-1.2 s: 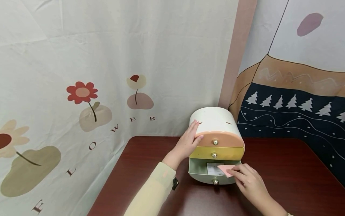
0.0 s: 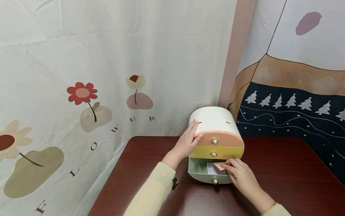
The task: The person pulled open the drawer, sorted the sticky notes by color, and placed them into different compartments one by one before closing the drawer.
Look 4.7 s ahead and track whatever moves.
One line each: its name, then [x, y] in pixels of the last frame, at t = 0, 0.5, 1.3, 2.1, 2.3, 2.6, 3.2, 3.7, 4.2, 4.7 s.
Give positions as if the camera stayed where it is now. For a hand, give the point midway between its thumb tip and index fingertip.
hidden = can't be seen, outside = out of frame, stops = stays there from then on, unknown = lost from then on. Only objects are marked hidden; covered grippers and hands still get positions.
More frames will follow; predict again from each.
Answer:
right hand: [220, 169] [220, 169] [219, 168] [218, 168] [218, 167] [218, 167] [219, 171] [223, 178] [223, 176] [223, 174]

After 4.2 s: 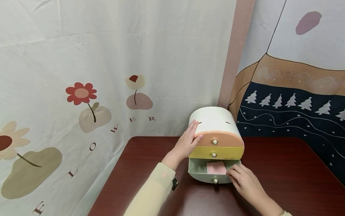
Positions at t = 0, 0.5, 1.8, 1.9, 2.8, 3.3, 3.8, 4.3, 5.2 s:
green drawer with knob: [216, 173] [216, 172] [215, 170] [215, 170] [215, 169] [215, 169] [215, 169] [215, 167] [215, 165]
right hand: [223, 177] [223, 175] [222, 170] [222, 170] [214, 178] [212, 179] [210, 178] [210, 175] [209, 172]

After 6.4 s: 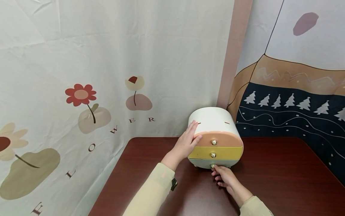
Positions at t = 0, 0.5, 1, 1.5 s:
right hand: [209, 170] [209, 169] [212, 171] [231, 174]

